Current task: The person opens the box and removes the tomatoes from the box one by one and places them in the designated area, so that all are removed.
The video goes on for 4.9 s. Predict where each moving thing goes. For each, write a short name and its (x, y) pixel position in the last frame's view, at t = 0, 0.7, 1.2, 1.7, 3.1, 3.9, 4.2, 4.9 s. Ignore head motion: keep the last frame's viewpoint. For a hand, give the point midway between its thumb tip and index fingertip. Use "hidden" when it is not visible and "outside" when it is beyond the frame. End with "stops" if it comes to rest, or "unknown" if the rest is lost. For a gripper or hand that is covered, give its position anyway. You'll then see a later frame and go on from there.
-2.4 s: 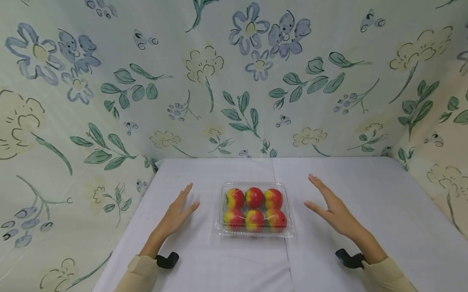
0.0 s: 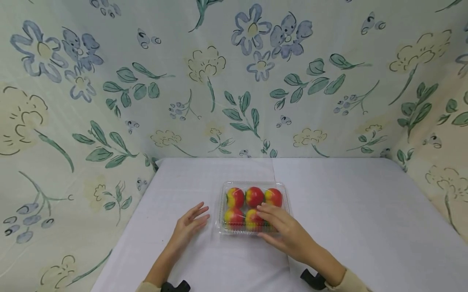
left hand: (207, 211) (211, 219) (213, 224) (217, 229) (220, 229) stops
right hand: (261, 226) (255, 230) (254, 229) (254, 230) (252, 228) stops

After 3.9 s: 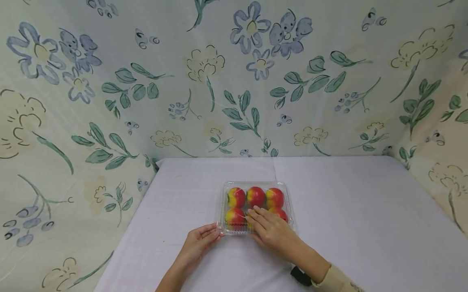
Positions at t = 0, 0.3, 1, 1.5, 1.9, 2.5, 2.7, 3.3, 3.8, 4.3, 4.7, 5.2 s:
right hand: (251, 227) (251, 227) (252, 227) (252, 227) (253, 226) (255, 224) (255, 223) (255, 222) (255, 222) (251, 220) (253, 220) (256, 209)

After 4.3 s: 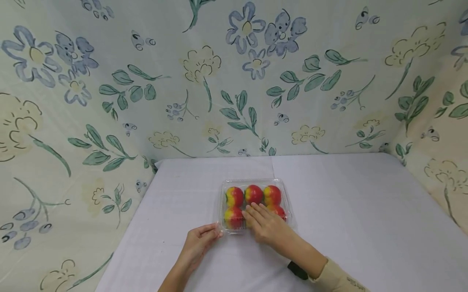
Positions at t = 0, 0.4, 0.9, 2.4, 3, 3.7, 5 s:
clear plastic clamshell box: (254, 206) (254, 206) (254, 205) (254, 202) (254, 200) (254, 199) (254, 196)
right hand: (249, 219) (251, 218) (254, 207) (274, 172) (283, 162) (292, 154) (289, 153)

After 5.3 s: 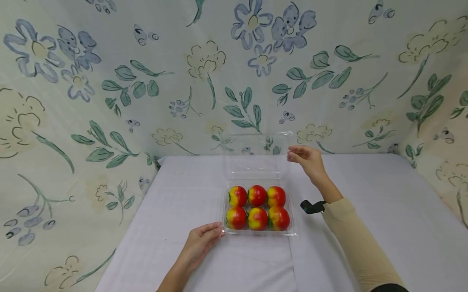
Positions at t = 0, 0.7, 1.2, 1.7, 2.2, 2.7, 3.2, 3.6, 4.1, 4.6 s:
right hand: (294, 152) (291, 151) (291, 153) (290, 157) (290, 160) (289, 163) (289, 166) (289, 168) (291, 166) (299, 162)

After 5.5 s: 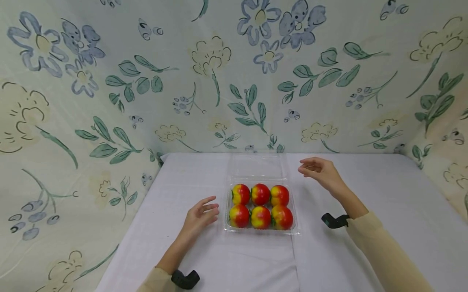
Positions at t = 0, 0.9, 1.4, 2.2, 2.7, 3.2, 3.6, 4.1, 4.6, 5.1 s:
left hand: (219, 204) (225, 198) (228, 197) stops
right hand: (304, 166) (295, 189) (292, 203) (288, 214) (285, 217) stops

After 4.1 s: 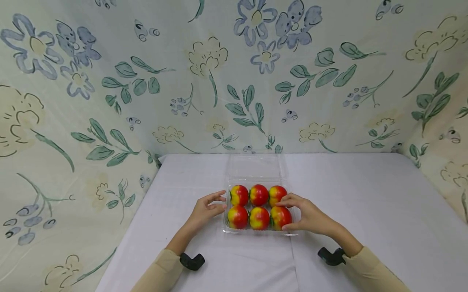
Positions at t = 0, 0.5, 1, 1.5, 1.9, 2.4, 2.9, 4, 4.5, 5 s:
red and yellow tomato: (281, 217) (281, 216) (281, 217) (282, 216) (282, 217) (282, 216) (283, 217) (286, 205) (290, 200) (293, 196)
right hand: (282, 219) (282, 218) (283, 218) (284, 217) (285, 217) (285, 216) (285, 216) (293, 205) (298, 199) (303, 195)

